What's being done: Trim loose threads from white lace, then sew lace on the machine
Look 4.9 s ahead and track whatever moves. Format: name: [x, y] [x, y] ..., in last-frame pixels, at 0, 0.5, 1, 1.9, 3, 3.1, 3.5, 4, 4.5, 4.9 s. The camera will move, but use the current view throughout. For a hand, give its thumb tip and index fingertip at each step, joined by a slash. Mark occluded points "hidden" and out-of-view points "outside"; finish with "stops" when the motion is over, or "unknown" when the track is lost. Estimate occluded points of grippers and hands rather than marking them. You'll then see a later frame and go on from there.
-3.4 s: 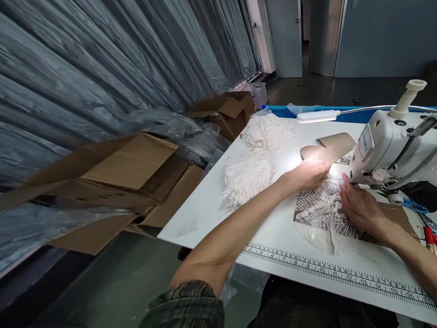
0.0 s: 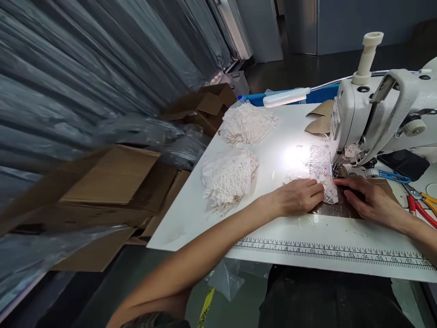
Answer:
left hand: [322, 200]/[318, 202] [326, 197]/[326, 194] [323, 198]/[325, 198] [326, 201]/[319, 204] [328, 204]/[326, 205] [328, 204]/[327, 204] [328, 202]/[328, 202] [331, 205]/[327, 182] [329, 200]/[324, 185] [329, 200]/[324, 184]
right hand: [346, 191]/[331, 182] [340, 209]/[323, 204] [346, 190]/[330, 184] [336, 192]/[326, 182] [345, 195]/[332, 187] [349, 193]/[334, 182] [355, 196]/[335, 193] [347, 204]/[331, 199] stops

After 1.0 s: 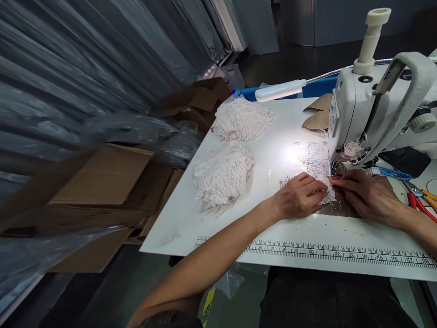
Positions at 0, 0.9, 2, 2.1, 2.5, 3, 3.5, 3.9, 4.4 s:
left hand: [322, 198]/[324, 197] [325, 201]/[317, 203] [327, 204]/[325, 204] [327, 203]/[326, 203] [327, 201]/[327, 201] [330, 205]/[326, 181] [328, 200]/[323, 183] stops
right hand: [345, 189]/[329, 183] [335, 191]/[325, 181] [344, 194]/[331, 185] [349, 191]/[333, 181] [355, 195]/[334, 192] [346, 203]/[330, 198] stops

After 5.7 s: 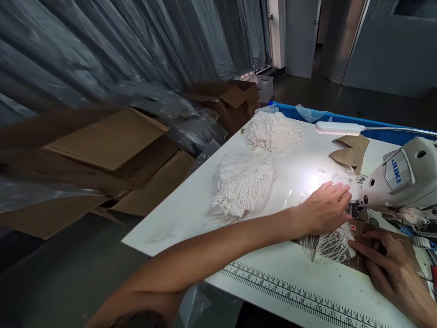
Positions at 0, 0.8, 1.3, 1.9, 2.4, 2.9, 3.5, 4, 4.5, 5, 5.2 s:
left hand: [354, 218]/[348, 196] [343, 194]/[338, 181] [342, 194]/[340, 180] [339, 219]/[330, 214] [346, 251]/[340, 225] [348, 249]/[346, 228] [349, 249]/[348, 228] [351, 243]/[350, 222] [357, 252]/[351, 226] [352, 243]/[352, 225] [351, 242]/[351, 225]

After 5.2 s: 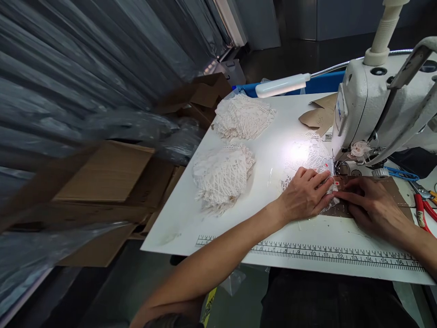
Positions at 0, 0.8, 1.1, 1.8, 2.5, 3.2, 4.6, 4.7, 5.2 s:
left hand: [332, 196]/[332, 181] [333, 187]/[333, 175] stops
right hand: [348, 199]/[331, 194] [347, 193]/[331, 186] stops

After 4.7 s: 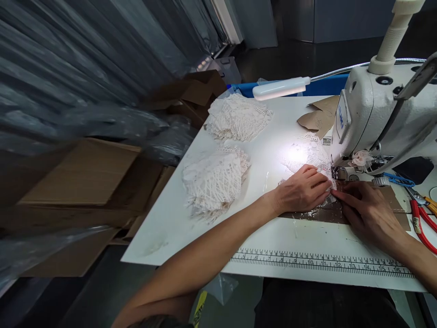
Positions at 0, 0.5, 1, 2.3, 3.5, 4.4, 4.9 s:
left hand: [328, 192]/[330, 187] [329, 193]/[333, 184] [329, 195]/[333, 186] [327, 200]/[329, 187] [323, 202]/[325, 202] [324, 205]/[329, 205] [325, 205]/[328, 205]
right hand: [346, 201]/[330, 191] [346, 201]/[331, 191] [348, 200]/[331, 191] [346, 197]/[330, 182] [356, 215]/[338, 211] [348, 219]/[329, 210] [347, 218]/[329, 210]

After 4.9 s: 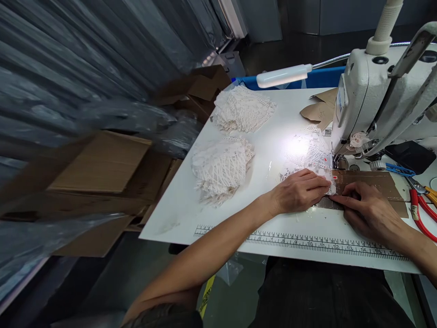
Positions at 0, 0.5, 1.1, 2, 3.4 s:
left hand: [324, 192]/[327, 193] [323, 193]/[326, 192] [324, 192]/[331, 189] [324, 193]/[329, 192] [327, 183]/[329, 173]
right hand: [346, 204]/[328, 197] [354, 192]/[337, 186] [345, 205]/[328, 197] [350, 200]/[329, 195] [345, 195]/[329, 185]

